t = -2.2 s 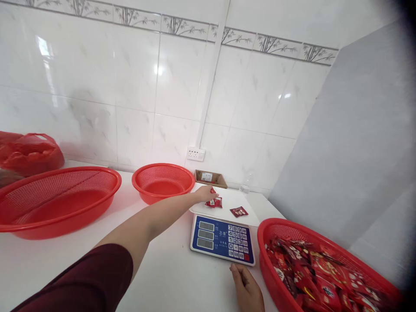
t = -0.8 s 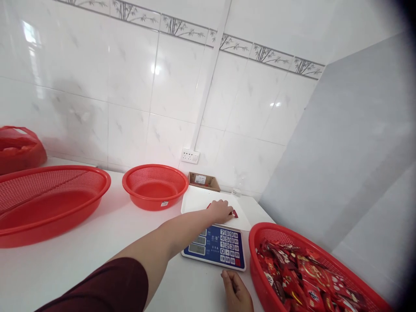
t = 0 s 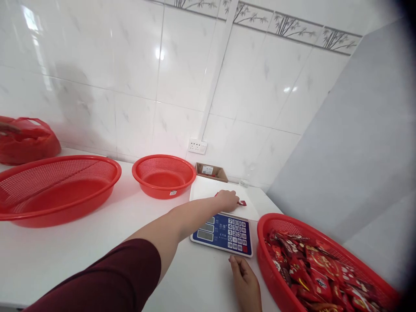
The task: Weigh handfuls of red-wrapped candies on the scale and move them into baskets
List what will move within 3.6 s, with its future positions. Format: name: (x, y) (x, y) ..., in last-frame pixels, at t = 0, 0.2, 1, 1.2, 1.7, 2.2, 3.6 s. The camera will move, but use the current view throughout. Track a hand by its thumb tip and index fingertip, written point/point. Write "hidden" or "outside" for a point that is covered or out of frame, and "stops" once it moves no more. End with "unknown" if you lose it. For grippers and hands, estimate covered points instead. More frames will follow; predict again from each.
small bunch of red-wrapped candies: (239, 203) (239, 199) (178, 182) stops
handful of red-wrapped candies: hidden hidden hidden hidden hidden (300, 241) (225, 197)
left hand: (240, 205)/(237, 203) (235, 202)/(237, 202) (201, 173)/(197, 170) (249, 202)/(250, 197) (288, 288)/(304, 280) (300, 252)/(310, 246) (224, 192)/(222, 187)

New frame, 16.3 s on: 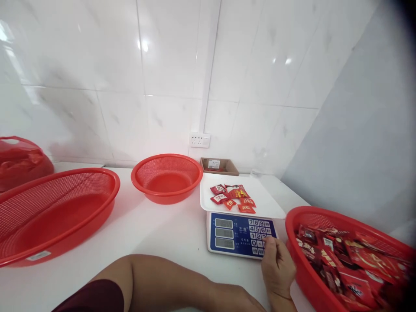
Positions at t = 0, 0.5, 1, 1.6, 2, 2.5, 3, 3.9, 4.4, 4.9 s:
bunch of red and gold candies: (240, 198) (240, 198) (240, 198) (240, 198) (240, 198) (246, 197) (249, 196) (171, 168) (167, 183) (167, 183)

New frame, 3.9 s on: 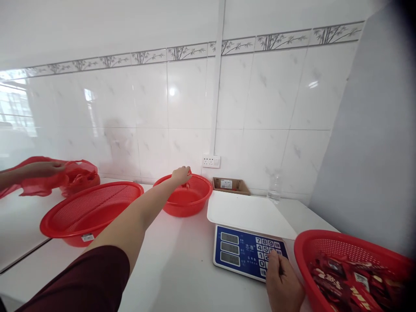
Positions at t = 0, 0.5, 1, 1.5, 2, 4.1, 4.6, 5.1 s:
bunch of red and gold candies: (185, 183) (181, 196) (181, 196) (181, 196) (181, 196) (181, 196) (181, 196) hidden
left hand: (193, 176)/(189, 172) (206, 209)/(208, 203) outside (245, 291)/(251, 309) (244, 306)/outside (245, 311)/outside outside outside
right hand: (270, 251)/(267, 260) (269, 251)/(265, 259) (265, 249)/(259, 258) (316, 264)/(309, 259) unknown

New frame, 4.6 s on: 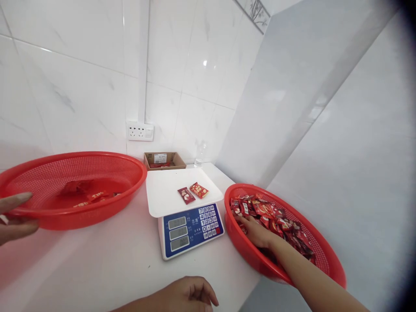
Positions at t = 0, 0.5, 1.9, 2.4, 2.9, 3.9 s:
right hand: (239, 236)/(233, 218) (243, 220)/(243, 215) (206, 188)/(205, 187) (245, 193)/(245, 193) (235, 225)/(229, 216) (189, 191)/(187, 185)

